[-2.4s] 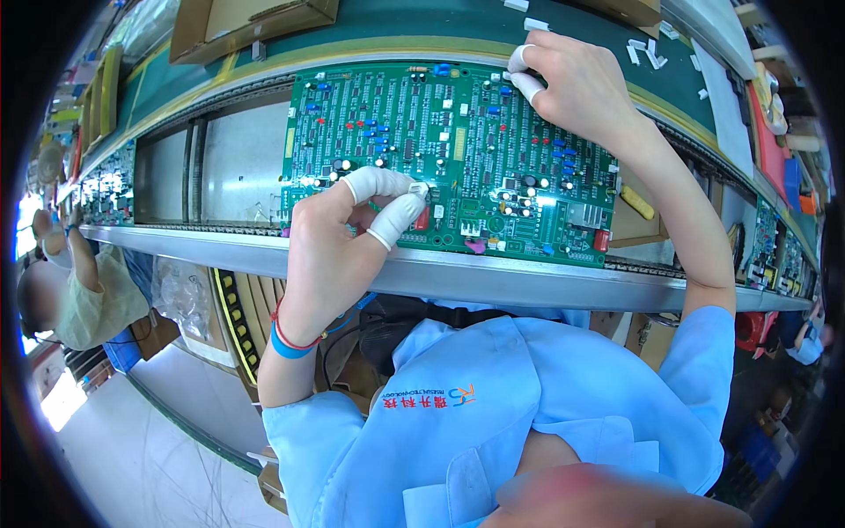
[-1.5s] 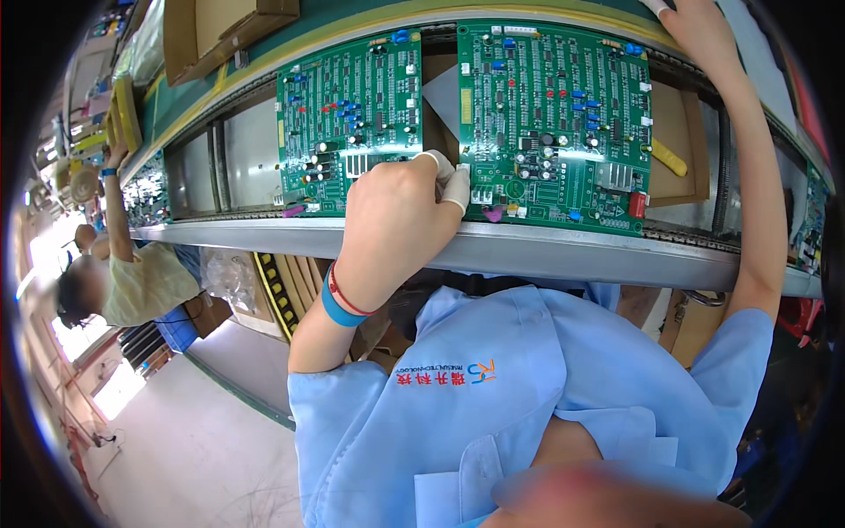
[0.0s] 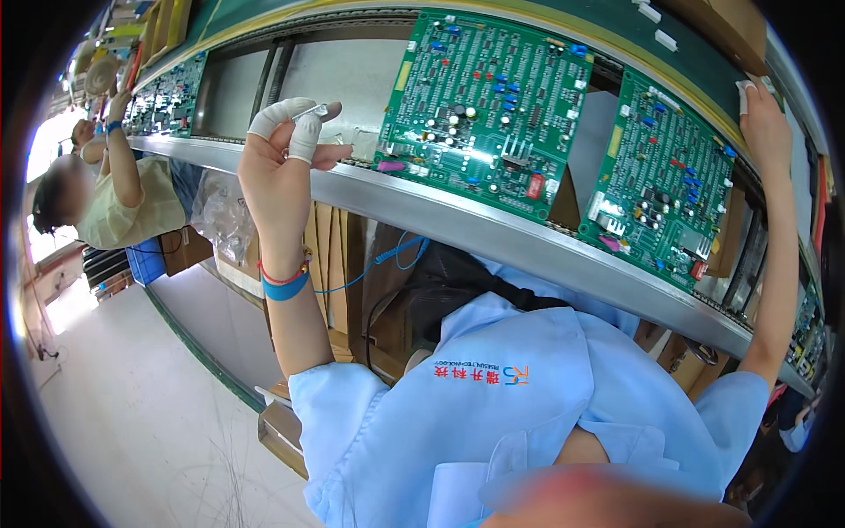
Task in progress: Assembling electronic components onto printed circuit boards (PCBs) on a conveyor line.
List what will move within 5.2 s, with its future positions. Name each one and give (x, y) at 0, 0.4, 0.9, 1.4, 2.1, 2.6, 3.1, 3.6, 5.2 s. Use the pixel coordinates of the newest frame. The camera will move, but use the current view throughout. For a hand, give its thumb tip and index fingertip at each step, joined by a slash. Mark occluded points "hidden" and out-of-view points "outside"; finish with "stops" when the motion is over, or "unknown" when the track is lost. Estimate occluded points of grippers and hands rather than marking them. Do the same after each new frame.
short white pin connector: (312, 112) (355, 123) (370, 129) (385, 134) stops
long white pin connector: hidden hidden hidden (472, 0) (472, 13) (472, 21) stops
left hand: (315, 117)/(313, 104) (356, 129)/(356, 124) (383, 133)/(369, 138) (340, 135)/(339, 136) (336, 153)/(330, 153) (283, 202)/(269, 200) (272, 189)/(257, 188) (195, 146)/(172, 133) (391, 4)/outside
right hand: (753, 103)/(748, 82) (773, 126)/(764, 96) (765, 110)/(759, 88) (501, 1)/outside (504, 6)/outside (782, 132)/(786, 114) (804, 190)/(809, 177) (804, 181)/(811, 170) unknown

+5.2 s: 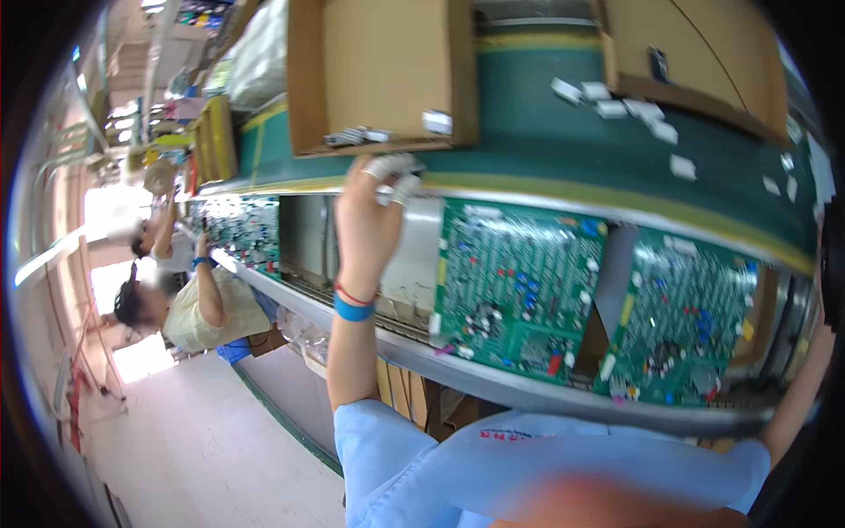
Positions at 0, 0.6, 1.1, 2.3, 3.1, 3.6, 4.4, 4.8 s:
black cube relay: hidden (665, 361) (640, 363) (632, 376) stops
black cube relay: hidden (702, 367) hidden (736, 357) (682, 389) (669, 390) stops
silver heatsink with transistor: (407, 172) (414, 179) (488, 235) (597, 311) (585, 306) (582, 295) stops
left hand: (406, 185)/(396, 162) (443, 278)/(435, 238) (481, 339)/(483, 316) (596, 366)/(619, 358) (591, 359)/(618, 358) (589, 355)/(614, 357) stops

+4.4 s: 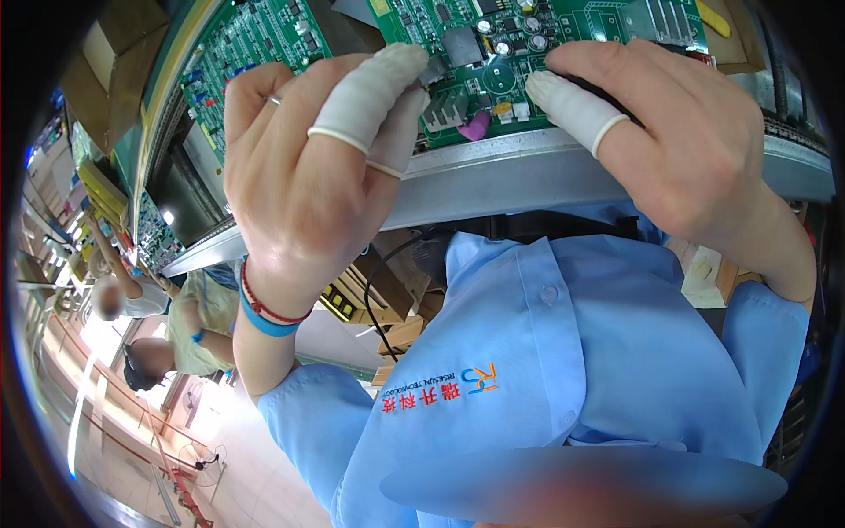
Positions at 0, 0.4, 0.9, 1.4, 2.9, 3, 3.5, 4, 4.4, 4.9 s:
black cube relay: (601, 95) (602, 90) (712, 102) hidden hidden hidden hidden outside outside (187, 45)
silver heatsink with transistor: (432, 69) (433, 64) (425, 27) outside (442, 71) (441, 72) hidden hidden hidden hidden
silver heatsink with transistor: hidden hidden hidden hidden hidden hidden hidden (136, 95) (124, 89) (91, 168)
left hand: (388, 95)/(410, 59) (379, 94)/(404, 51) (304, 70)/outside (393, 131)/outside (397, 91)/(416, 56) (399, 90)/(417, 58) (344, 101)/(352, 32) (118, 107)/(119, 106) (125, 88)/(123, 83) (89, 179)/(88, 167)
right hand: (601, 135)/(554, 73) (601, 137)/(546, 68) (584, 110)/(604, 26) unknown

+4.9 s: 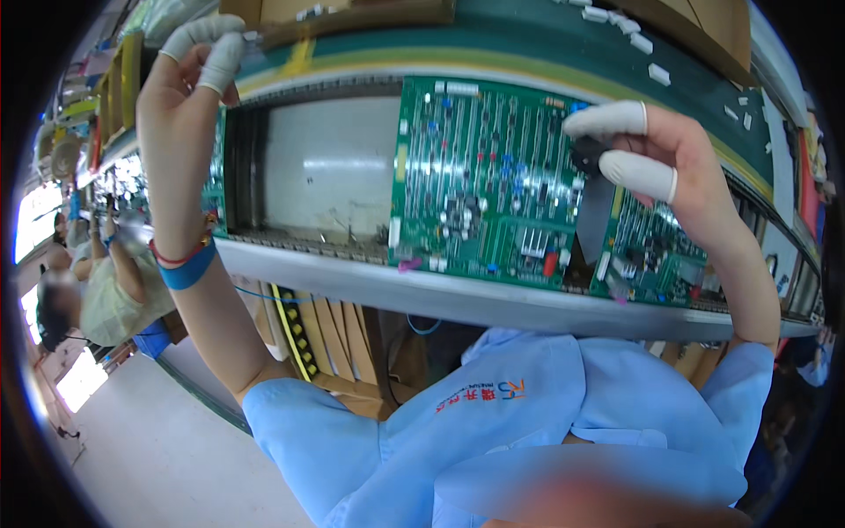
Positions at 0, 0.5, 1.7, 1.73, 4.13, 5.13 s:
black cube relay: (589, 154) (465, 217) (443, 217) (443, 217) (443, 217) hidden
silver heatsink with transistor: (247, 38) (298, 191) (417, 211) (419, 214) (419, 214) hidden
white ceramic block resistor: (659, 74) (659, 74) (659, 74) (659, 74) (659, 74) (675, 61)
left hand: (231, 49)/(233, 32) (274, 230)/(259, 194) (383, 228)/(415, 189) (385, 229)/(416, 192) (290, 278)/(280, 258) (664, 57)/(659, 36)
right hand: (608, 172)/(576, 136) (475, 238)/(447, 219) (648, 146)/(637, 106) (654, 145)/(646, 105) unknown

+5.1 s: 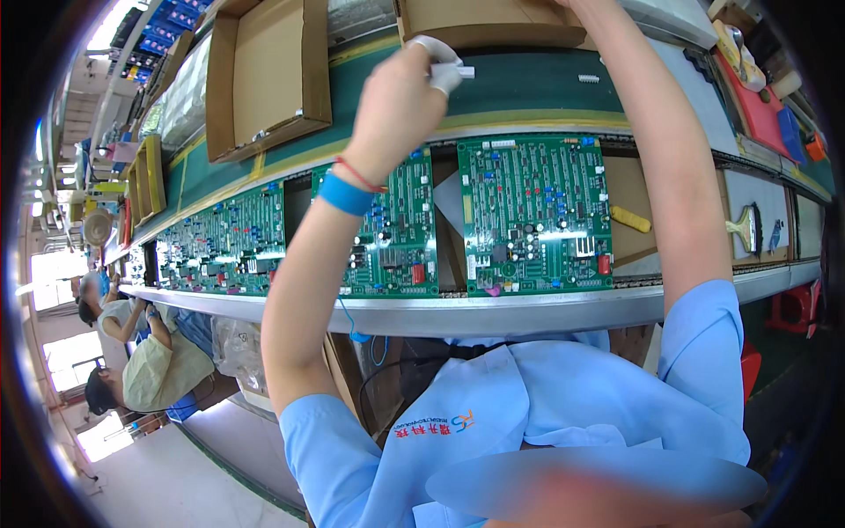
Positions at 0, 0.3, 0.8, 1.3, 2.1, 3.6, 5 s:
white ceramic block resistor: (461, 71) (376, 103) (404, 199) (409, 207) (420, 223) (523, 283) (523, 283)
black cylindrical capacitor: hidden hidden hidden hidden hidden (604, 240) (371, 248)
left hand: (450, 75)/(444, 62) (383, 120)/(380, 96) (393, 234)/(389, 199) (396, 239)/(393, 212) (411, 253)/(403, 231) (431, 106)/(442, 98) (285, 287)/(275, 267)
right hand: outside outside (526, 277)/(523, 258) (525, 270)/(524, 254) (527, 268)/(530, 260) (601, 257)/(587, 221) (380, 255)/(368, 239)

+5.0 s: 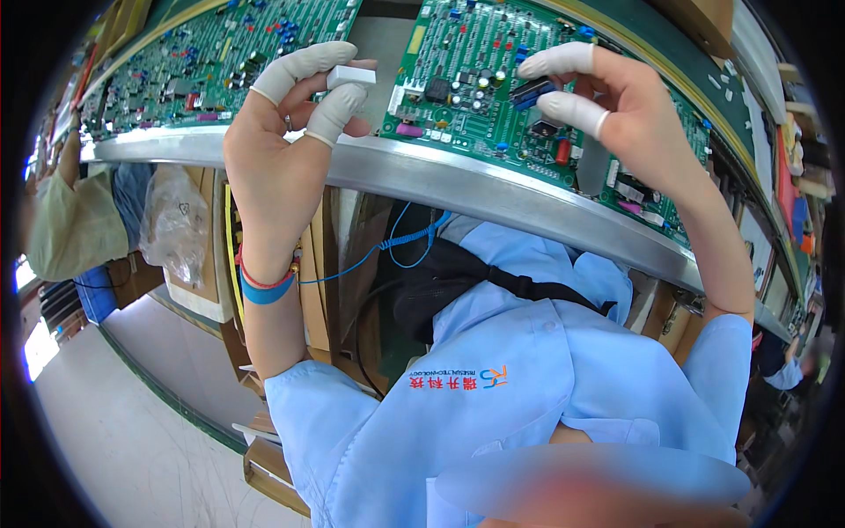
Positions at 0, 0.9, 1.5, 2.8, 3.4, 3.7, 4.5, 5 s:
white ceramic block resistor: (351, 78) (353, 111) hidden hidden hidden hidden hidden hidden
black cylindrical capacitor: (532, 92) (449, 116) hidden hidden hidden hidden hidden hidden
small yellow transformer: hidden hidden hidden (231, 204) hidden hidden hidden (148, 229)
finned silver heatsink: hidden hidden hidden hidden (654, 307) (656, 311) (651, 314) (670, 327)
left hand: (349, 94)/(347, 55) (355, 124)/(344, 88) (455, 127)/(461, 110) (233, 217)/(219, 218) (221, 181)/(204, 179) (220, 185)/(211, 177) (217, 176)/(208, 167) (139, 228)/(145, 210)
right hand: (548, 107)/(528, 80) (484, 122)/(478, 115) (615, 144)/(601, 102) (743, 210)/(747, 188) (668, 331)/(673, 327) (657, 313)/(661, 305) (660, 320)/(660, 314) (670, 329)/(677, 324)

